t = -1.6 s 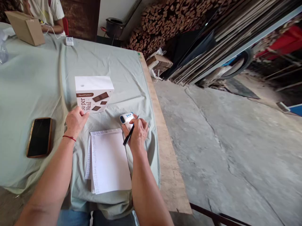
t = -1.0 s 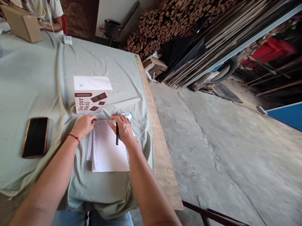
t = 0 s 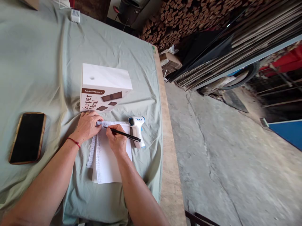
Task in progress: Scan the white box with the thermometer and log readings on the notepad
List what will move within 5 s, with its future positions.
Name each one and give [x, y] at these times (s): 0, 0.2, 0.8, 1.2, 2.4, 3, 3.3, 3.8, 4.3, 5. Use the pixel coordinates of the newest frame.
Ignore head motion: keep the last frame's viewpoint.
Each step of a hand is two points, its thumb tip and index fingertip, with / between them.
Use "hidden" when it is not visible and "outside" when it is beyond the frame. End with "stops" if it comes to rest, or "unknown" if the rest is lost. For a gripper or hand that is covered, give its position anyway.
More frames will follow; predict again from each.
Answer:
white and blue infrared thermometer: [137, 129] [137, 129] [137, 129] [137, 129] [137, 129] [137, 129] [137, 129] [136, 125] [119, 124] [115, 123]
black pen: [124, 134] [123, 134] [123, 134] [123, 134] [123, 134] [124, 134] [130, 142] [134, 136] [135, 148] [131, 145]
left hand: [98, 124]/[101, 123] [98, 124]/[101, 123] [98, 125]/[101, 123] [98, 125]/[101, 123] [99, 125]/[102, 123] [99, 125]/[102, 123] [98, 120]/[99, 120] [89, 110]/[81, 93] unknown
right hand: [108, 128]/[108, 129] [108, 129]/[107, 129] [109, 128]/[108, 129] [109, 129]/[108, 130] [110, 129]/[109, 130] [111, 129]/[110, 130] [117, 129]/[115, 130] [132, 132]/[138, 129] [120, 131]/[125, 132] [118, 129]/[122, 131]

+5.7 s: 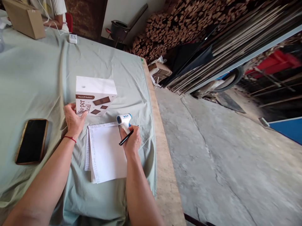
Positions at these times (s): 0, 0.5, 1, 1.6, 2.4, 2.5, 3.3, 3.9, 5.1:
white and blue infrared thermometer: [125, 123] [125, 128] [125, 128] [125, 128] [125, 128] [125, 128] [125, 128] [125, 128] [113, 124]
black pen: [126, 138] [114, 143] [114, 140] [113, 140] [113, 140] [113, 139] [113, 140] [114, 140] [128, 143]
left hand: [86, 112]/[76, 105] [90, 120]/[88, 120] [92, 131]/[92, 125] stops
right hand: [122, 127]/[128, 130] [105, 134]/[103, 131] [102, 134]/[101, 136] [101, 134]/[101, 136] [101, 135]/[101, 136] [101, 135]/[101, 136] [102, 135]/[102, 136] [103, 134]/[103, 136] [113, 130]/[118, 130]

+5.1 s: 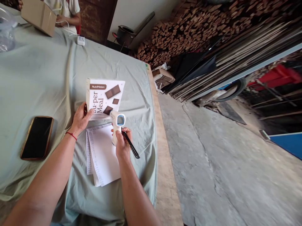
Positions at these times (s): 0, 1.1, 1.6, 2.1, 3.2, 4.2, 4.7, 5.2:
white and blue infrared thermometer: [117, 126] [115, 126] [123, 127] [123, 132] stops
black pen: [131, 145] [130, 146] [125, 141] [117, 141] [113, 140] stops
right hand: [118, 131]/[121, 132] [116, 132]/[119, 133] [122, 131]/[125, 131] [102, 136]/[102, 136] stops

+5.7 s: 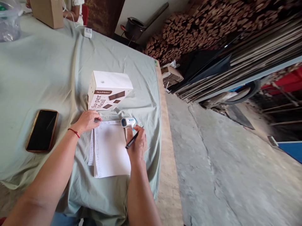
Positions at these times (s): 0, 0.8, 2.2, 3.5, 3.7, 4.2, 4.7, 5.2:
white Super Meal box: [109, 91] [112, 92] [112, 96] [116, 95] stops
white and blue infrared thermometer: [130, 125] [120, 124] [121, 121] [128, 129] stops
black pen: [132, 140] [135, 143] [135, 143] [123, 139] [119, 139] stops
left hand: [96, 122]/[100, 122] [98, 110]/[92, 95] [104, 107]/[99, 100] [96, 126]/[97, 123] stops
right hand: [129, 129]/[131, 131] [120, 129]/[125, 130] [122, 127]/[125, 130] [108, 132]/[106, 131] [106, 132]/[104, 133] stops

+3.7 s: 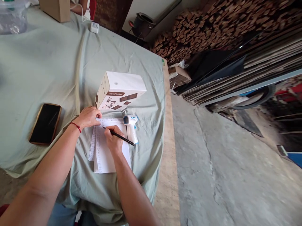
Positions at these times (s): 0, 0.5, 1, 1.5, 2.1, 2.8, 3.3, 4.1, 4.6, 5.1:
white Super Meal box: [119, 92] [119, 92] [119, 92] [119, 92] [119, 92] [119, 92] [119, 92] [118, 91] [123, 97] [124, 97]
white and blue infrared thermometer: [131, 126] [131, 126] [131, 126] [131, 126] [131, 126] [131, 126] [131, 126] [147, 118] [136, 113] [137, 114]
black pen: [120, 136] [118, 136] [118, 136] [118, 136] [119, 136] [120, 136] [126, 142] [154, 145] [147, 141] [149, 144]
left hand: [98, 122]/[100, 120] [98, 123]/[100, 120] [98, 122]/[100, 120] [98, 123]/[100, 120] [98, 123]/[100, 120] [98, 123]/[100, 120] [98, 115]/[96, 113] [103, 101]/[101, 97] [107, 109]/[104, 99] [107, 110]/[105, 99]
right hand: [108, 129]/[106, 130] [106, 129]/[105, 130] [107, 129]/[106, 130] [107, 129]/[106, 131] [108, 129]/[107, 130] [108, 129]/[107, 130] [118, 128]/[116, 128] [143, 125]/[144, 128] [136, 122]/[138, 125] [138, 122]/[138, 126]

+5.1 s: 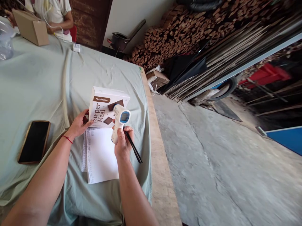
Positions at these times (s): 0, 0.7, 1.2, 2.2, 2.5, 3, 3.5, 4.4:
white Super Meal box: [108, 107] [101, 102] stops
white and blue infrared thermometer: [120, 122] [116, 130] [116, 135] stops
black pen: [134, 148] [122, 144] [114, 145] [109, 142] stops
left hand: [94, 121]/[92, 111] [85, 117]/[83, 118] [90, 135]/[90, 127] stops
right hand: [121, 129]/[123, 132] [115, 135]/[120, 135] [97, 140]/[96, 139] [96, 140]/[96, 141] stops

